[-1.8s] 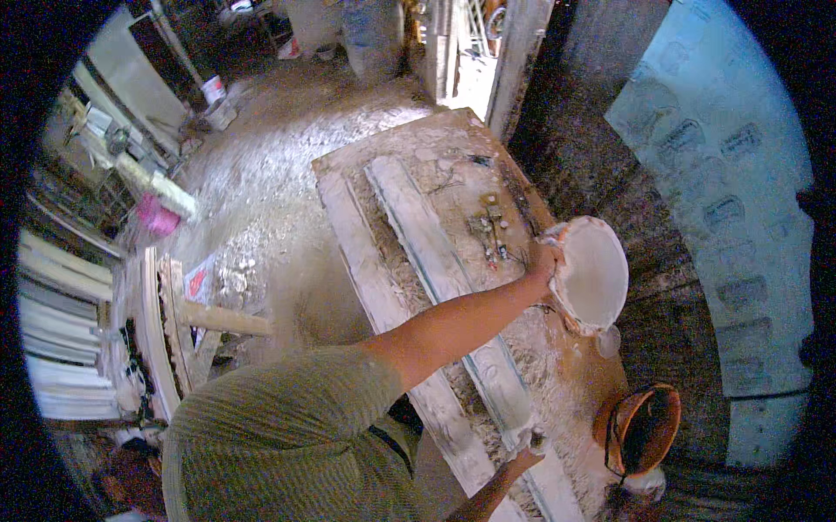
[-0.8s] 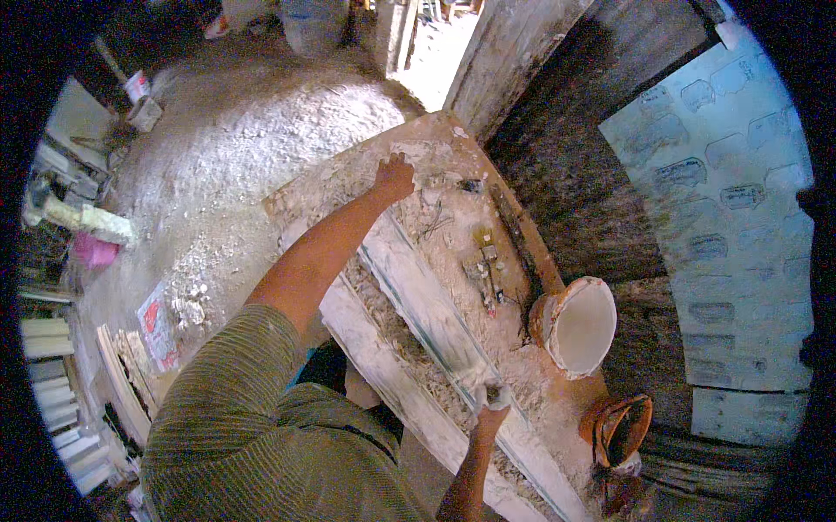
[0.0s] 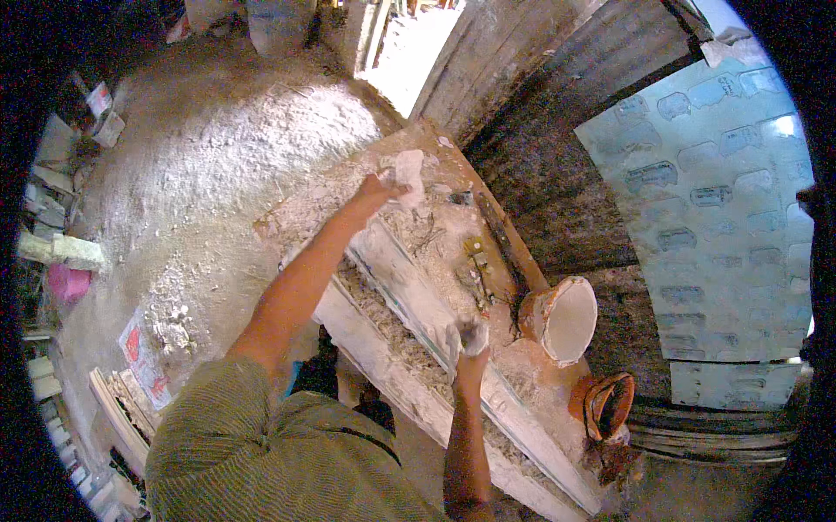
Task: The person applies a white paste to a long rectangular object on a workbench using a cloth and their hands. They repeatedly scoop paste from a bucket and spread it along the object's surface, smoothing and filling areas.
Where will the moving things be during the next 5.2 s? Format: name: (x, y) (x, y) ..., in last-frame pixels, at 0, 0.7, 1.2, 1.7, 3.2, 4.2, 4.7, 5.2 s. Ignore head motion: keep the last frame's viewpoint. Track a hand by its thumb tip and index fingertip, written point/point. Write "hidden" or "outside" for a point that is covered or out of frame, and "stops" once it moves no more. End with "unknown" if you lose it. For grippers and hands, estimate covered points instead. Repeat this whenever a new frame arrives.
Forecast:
flat plaster-coated scraper: (408, 177) (354, 292) (292, 296) (291, 263) (314, 265) (363, 324) (440, 404) (496, 456)
plaster-soaked cloth: (469, 337) (432, 323) (351, 294) (331, 260) (348, 254) (393, 312) (462, 386) (513, 439)
left hand: (411, 191)/(395, 176) (332, 296)/(320, 265) (259, 289)/(260, 282) (266, 260)/(275, 250) (304, 272)/(302, 267) (347, 331)/(343, 324) (424, 413)/(419, 406) (484, 462)/(477, 455)
right hand: (451, 329)/(460, 323) (407, 324)/(404, 310) (333, 299)/(328, 287) (310, 268)/(311, 251) (330, 258)/(332, 246) (382, 321)/(381, 307) (449, 391)/(448, 379) (504, 443)/(503, 435)

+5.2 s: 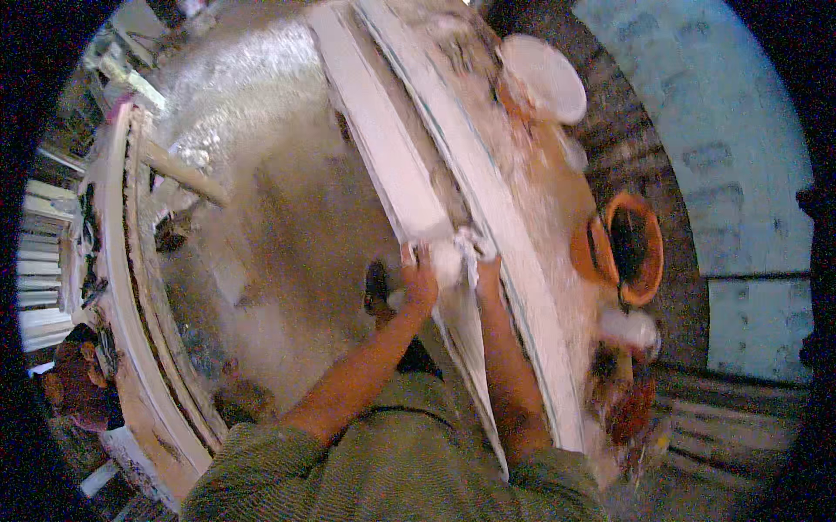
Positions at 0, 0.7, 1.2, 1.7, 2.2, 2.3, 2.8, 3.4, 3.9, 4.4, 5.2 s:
flat plaster-coated scraper: (441, 245) (509, 395) (533, 457) (550, 492) (551, 506) (550, 513) outside (539, 521) (483, 519) (441, 487) (294, 320)
plaster-soaked cloth: (475, 244) (532, 392) (553, 459) (565, 493) (563, 506) (561, 516) outside outside (541, 503) (517, 458) (426, 259)
left hand: (421, 243)/(416, 240) (497, 400)/(494, 394) (520, 459)/(516, 452) (540, 498)/(535, 491) (544, 513)/(540, 506) (543, 519)/(539, 512) outside outside/(548, 513) (482, 520)/(488, 512) (432, 487)/(444, 479) (278, 316)/(290, 301)
right hand: (460, 242)/(462, 233) (522, 391)/(525, 378) (546, 459)/(549, 451) (558, 494)/(562, 485) (560, 506)/(566, 500) (558, 514)/(564, 510) outside outside (532, 503)/(541, 499) (506, 459)/(513, 453) (433, 291)/(434, 287)

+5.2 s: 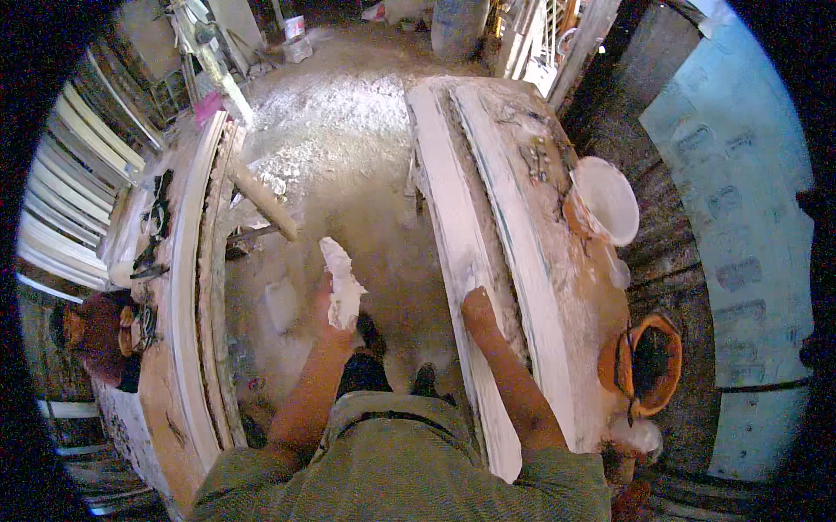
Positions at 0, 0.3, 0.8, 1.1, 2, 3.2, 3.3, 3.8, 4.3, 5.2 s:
flat plaster-coated scraper: (342, 282) (320, 188) (303, 149) (323, 124) (437, 76) (422, 77) (420, 75) (413, 77) (412, 75) (421, 93)
plaster-soaked cloth: (468, 281) (454, 187) (429, 119) (433, 110) (461, 95) (439, 78) (440, 78) (450, 82) (457, 76) (444, 96)
left hand: (330, 272)/(344, 265) (311, 184)/(323, 181) (295, 144)/(306, 140) (312, 120)/(323, 117) (439, 68)/(437, 79) (417, 72)/(415, 79) (417, 69)/(416, 76) (406, 72)/(405, 81) (403, 69)/(402, 78) (413, 89)/(408, 86)
right hand: (468, 312)/(469, 309) (448, 205)/(450, 202) (426, 134)/(429, 132) (429, 117)/(432, 114) (443, 97)/(450, 97) (427, 83)/(433, 76) (431, 82)/(437, 77) (441, 92)/(451, 91) (443, 80)/(450, 81) (435, 94)/(440, 96)

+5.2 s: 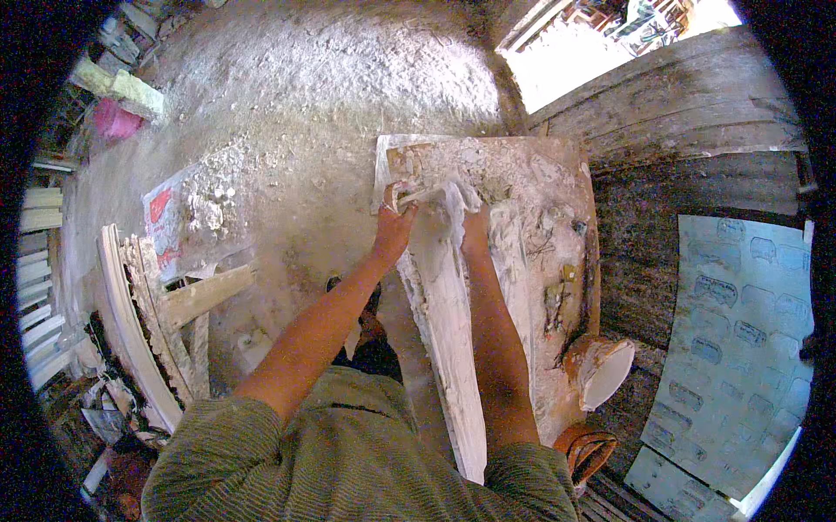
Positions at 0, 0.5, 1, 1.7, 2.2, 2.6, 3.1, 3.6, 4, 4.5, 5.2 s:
flat plaster-coated scraper: (426, 196) (430, 223) (426, 202) (469, 358) (482, 431) (489, 472) (497, 503) (500, 520) outside outside outside
plaster-soaked cloth: (461, 200) (467, 235) (462, 204) (494, 356) (502, 432) (506, 470) (509, 502) (511, 520) outside outside outside
left hand: (416, 201)/(405, 184) (420, 234)/(411, 218) (412, 205)/(405, 197) (455, 361)/(449, 349) (470, 433)/(469, 426) (480, 477)/(477, 471) (490, 507)/(486, 501) (495, 521)/(493, 517) outside outside outside
right hand: (449, 200)/(453, 189) (449, 228)/(453, 216) (449, 201)/(448, 192) (483, 354)/(483, 341) (494, 430)/(496, 420) (498, 471)/(500, 463) (504, 503)/(506, 497) (507, 521)/(509, 515) outside outside outside

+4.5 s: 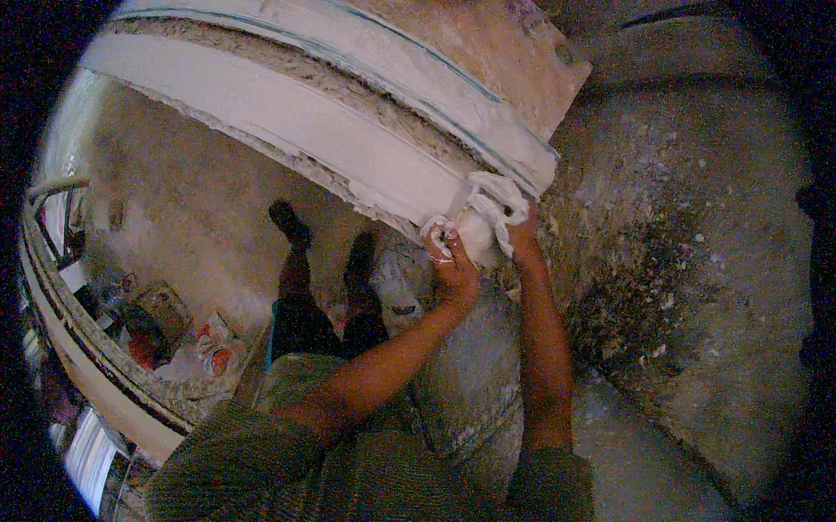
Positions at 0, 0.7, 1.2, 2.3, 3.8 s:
flat plaster-coated scraper: (458, 205) (562, 297) (300, 134) (57, 191) hidden
plaster-soaked cloth: (498, 198) (516, 265) (471, 212) (195, 50) hidden
left hand: (452, 233)/(444, 226) (538, 288)/(526, 271) (261, 150)/(284, 141) (49, 207)/(54, 195) unknown
right hand: (492, 198)/(491, 185) (500, 317)/(500, 304) (488, 215)/(499, 205) (183, 64)/(193, 39) unknown

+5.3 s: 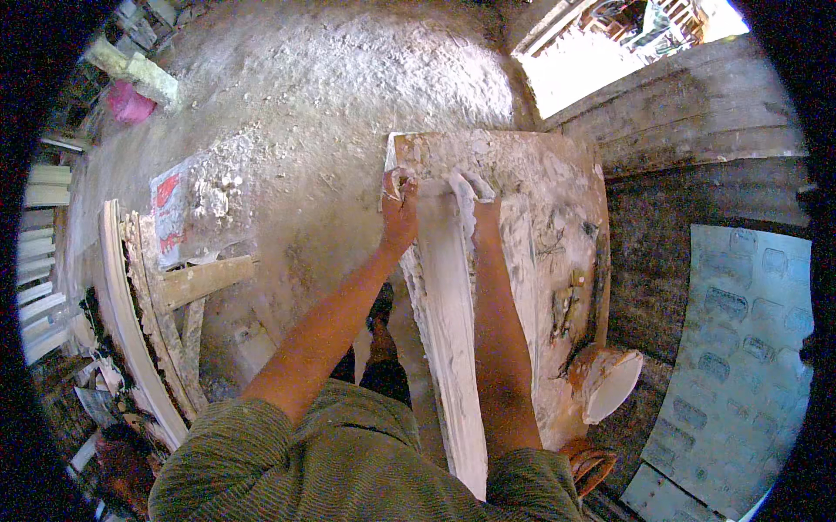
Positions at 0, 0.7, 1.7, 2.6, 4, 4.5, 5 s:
flat plaster-coated scraper: (432, 187) (434, 188) (463, 345) (479, 453) outside outside outside
plaster-soaked cloth: (472, 191) (472, 191) (497, 343) (503, 454) outside outside outside
left hand: (413, 182)/(405, 171) (419, 189)/(407, 176) (450, 351)/(441, 338) (469, 455)/(461, 444) outside outside outside
right hand: (454, 184)/(457, 174) (457, 188)/(461, 179) (483, 339)/(484, 329) (493, 453)/(495, 446) outside outside outside

